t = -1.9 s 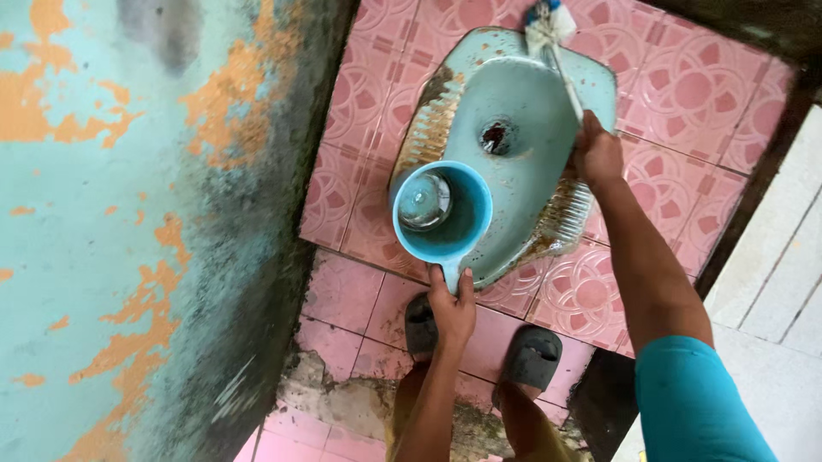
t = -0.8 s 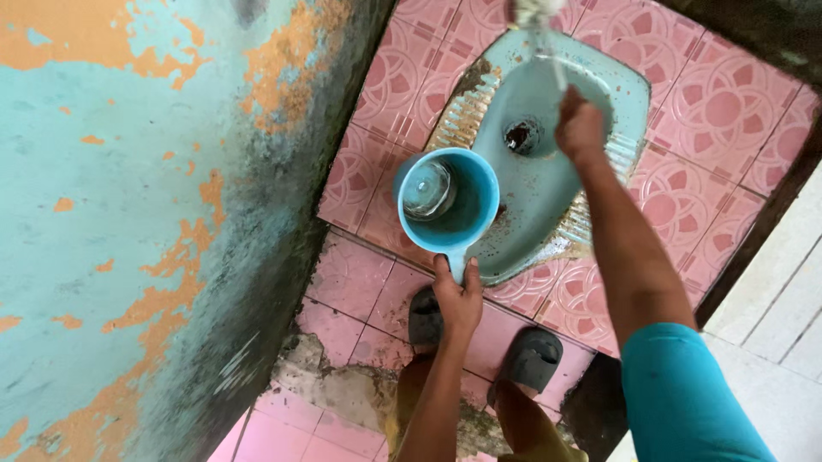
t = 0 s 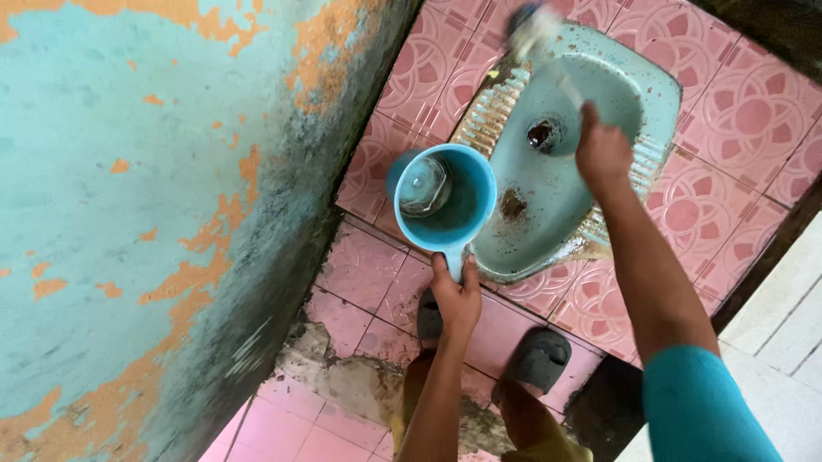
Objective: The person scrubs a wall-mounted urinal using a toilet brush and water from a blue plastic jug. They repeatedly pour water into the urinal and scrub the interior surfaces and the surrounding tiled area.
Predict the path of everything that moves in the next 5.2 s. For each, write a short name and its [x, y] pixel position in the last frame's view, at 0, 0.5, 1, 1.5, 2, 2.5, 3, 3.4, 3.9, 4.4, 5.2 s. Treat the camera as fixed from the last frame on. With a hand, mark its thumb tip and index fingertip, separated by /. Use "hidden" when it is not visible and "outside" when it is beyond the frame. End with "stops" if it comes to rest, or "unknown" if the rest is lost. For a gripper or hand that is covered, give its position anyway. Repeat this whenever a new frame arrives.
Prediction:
blue plastic water jug: [443, 199] [437, 200] [435, 202] [423, 208] [436, 201] [436, 200] [432, 202] [429, 193] [416, 199] [408, 203] [419, 202]
white and blue toilet brush: [550, 60] [530, 76] [523, 66] [552, 58] [541, 59] [526, 75] [531, 64] [517, 79] [517, 92] [547, 80] [539, 66]
left hand: [471, 257]/[458, 247] [467, 263]/[451, 246] [463, 265]/[447, 250] [453, 267]/[439, 255] [468, 261]/[451, 248] [469, 259]/[452, 247] [463, 258]/[448, 248] [464, 253]/[448, 244] [457, 256]/[440, 248] [451, 254]/[436, 250] [458, 258]/[441, 251]
right hand: [590, 128]/[590, 104] [592, 145]/[582, 110] [571, 146]/[564, 108] [580, 136]/[579, 97] [575, 122]/[574, 96] [560, 142]/[555, 117] [562, 132]/[559, 105] [553, 146]/[551, 120] [552, 158]/[550, 133] [572, 142]/[573, 125] [557, 125]/[554, 116]

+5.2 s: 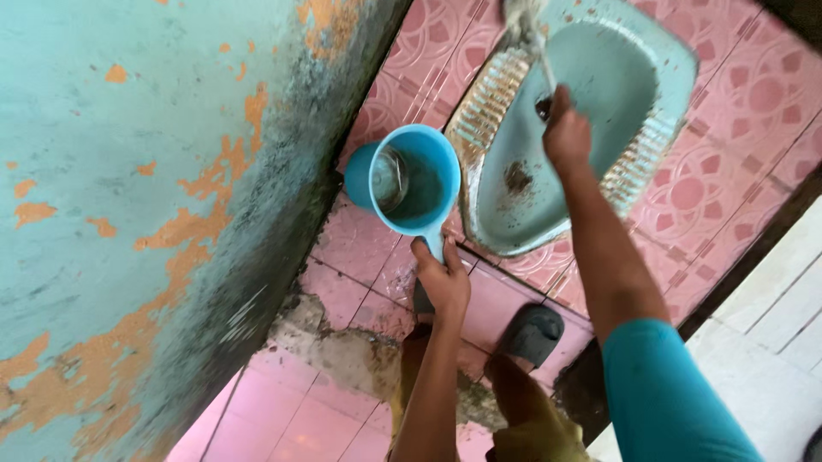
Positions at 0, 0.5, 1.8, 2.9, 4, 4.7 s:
blue plastic water jug: [408, 182] [398, 181] [428, 179] [435, 168] [429, 189] [440, 202]
white and blue toilet brush: [537, 45] [544, 33] [531, 62] [507, 120] [550, 46] [521, 85]
left hand: [445, 241]/[429, 233] [443, 238]/[425, 232] [466, 232]/[451, 233] [474, 224]/[452, 221] [463, 246]/[441, 242] [471, 261]/[450, 253]
right hand: [552, 108]/[549, 98] [562, 104]/[563, 94] [546, 133]/[545, 123] [530, 187]/[536, 165] [564, 115]/[566, 101] [542, 143]/[541, 132]

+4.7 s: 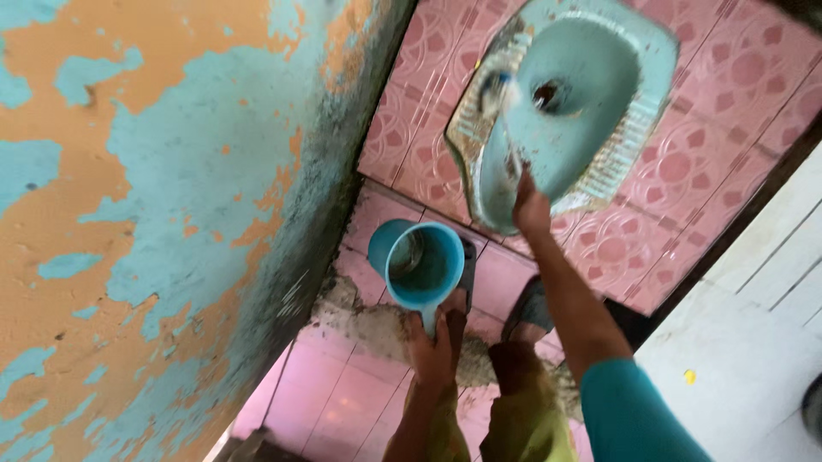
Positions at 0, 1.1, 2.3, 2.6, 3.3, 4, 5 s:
blue plastic water jug: [419, 264] [420, 270] [370, 281] [369, 281] [361, 298] [342, 317] [332, 280]
white and blue toilet brush: [506, 121] [489, 72] [481, 98] [470, 115] [463, 102] [447, 118] [449, 99]
left hand: [442, 317]/[427, 308] [442, 321]/[429, 310] [397, 335]/[383, 324] [393, 339]/[379, 326] [387, 355]/[376, 349] [368, 364]/[359, 358] [361, 334]/[348, 325]
right hand: [524, 179]/[525, 164] [519, 132]/[520, 119] [502, 162]/[504, 140] [496, 178]/[500, 155] [470, 164]/[474, 148] [447, 183]/[456, 166] [457, 155]/[460, 161]

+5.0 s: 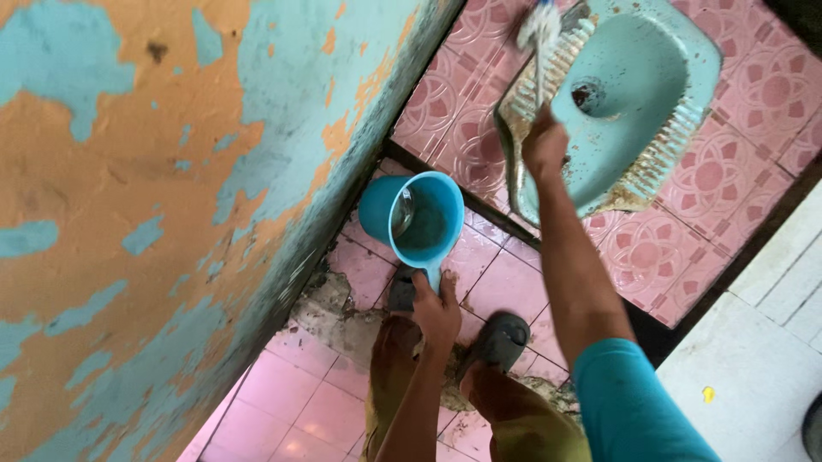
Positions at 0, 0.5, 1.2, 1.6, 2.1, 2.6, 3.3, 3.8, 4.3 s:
blue plastic water jug: [417, 219] [437, 216] [446, 213] [455, 212] [456, 211] [459, 210] [471, 217] [462, 218] [465, 220]
white and blue toilet brush: [541, 58] [560, 62] [575, 115] [585, 91] [599, 49] [605, 129] [571, 156] [579, 179] [590, 173]
left hand: [445, 277]/[429, 269] [461, 270]/[448, 264] [471, 264]/[452, 253] [480, 266]/[456, 249] [481, 268]/[464, 260] [485, 265]/[467, 255] [496, 271]/[478, 260] stops
right hand: [540, 114]/[537, 124] [591, 115]/[585, 99] [574, 173]/[580, 157] [567, 167]/[578, 144] [600, 109]/[600, 95] [591, 194]/[590, 180] [564, 202]/[560, 203] [584, 231]/[582, 224] [590, 223]/[589, 222]

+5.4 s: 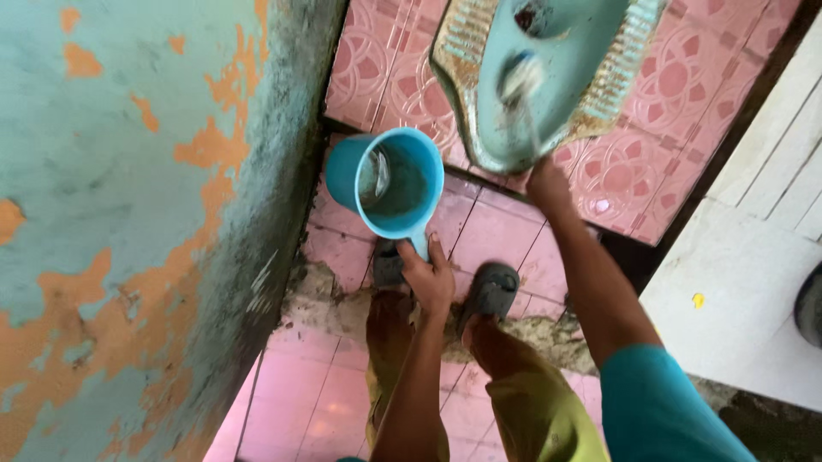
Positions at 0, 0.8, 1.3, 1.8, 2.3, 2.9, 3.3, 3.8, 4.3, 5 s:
blue plastic water jug: [390, 182] [396, 182] [381, 188] [375, 186] [388, 186] [402, 186] [403, 184] [402, 181] [410, 212] [431, 189]
white and blue toilet brush: [528, 108] [536, 113] [542, 114] [542, 108] [539, 126] [540, 109] [525, 164] [534, 166] [517, 122] [519, 142]
left hand: [434, 238]/[413, 230] [438, 238]/[421, 236] [430, 239]/[407, 235] [428, 243]/[410, 236] [434, 242]/[418, 236] [441, 241]/[429, 236] [442, 239]/[427, 235] [441, 237]/[424, 229] [447, 263]/[425, 253] [466, 248]/[445, 245]
right hand: [538, 168]/[543, 168] [549, 168]/[554, 171] [550, 177]/[553, 176] [551, 176]/[552, 178] [549, 188]/[553, 189] [548, 177]/[547, 176] [562, 218]/[571, 223] [562, 229]/[569, 234] [545, 202]/[548, 206] [522, 200]/[523, 202]

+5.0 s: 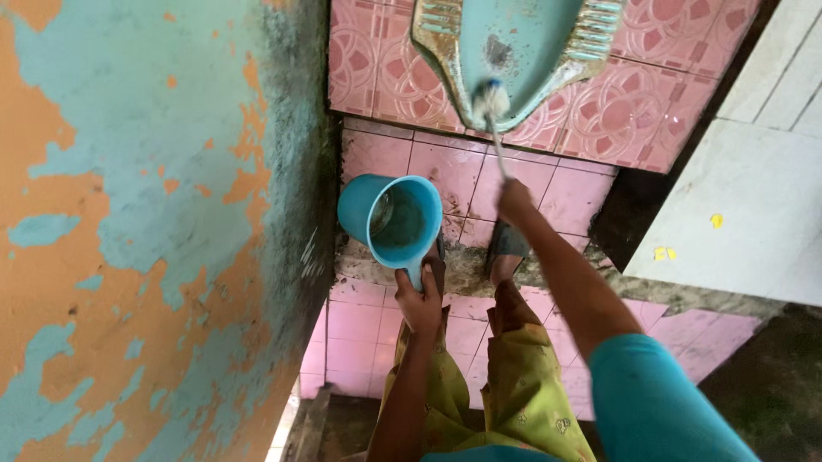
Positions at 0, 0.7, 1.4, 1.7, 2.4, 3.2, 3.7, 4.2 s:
blue plastic water jug: [396, 221] [400, 217] [400, 235] [399, 238] [410, 224] [403, 181] [385, 136] [389, 138]
white and blue toilet brush: [493, 128] [500, 120] [481, 110] [473, 67] [472, 73] [466, 99] [452, 101] [460, 102]
left hand: [428, 265]/[415, 262] [424, 269]/[410, 261] [419, 287]/[407, 284] [416, 289]/[404, 285] [431, 277]/[417, 271] [430, 237]/[411, 221] [412, 190]/[399, 178] [419, 193]/[405, 182]
right hand: [503, 183]/[505, 183] [516, 177]/[518, 178] [466, 174]/[471, 179] [459, 136]/[463, 136] [453, 151]/[456, 147] [454, 145]/[461, 124] [450, 157]/[453, 134] [453, 155]/[460, 136]

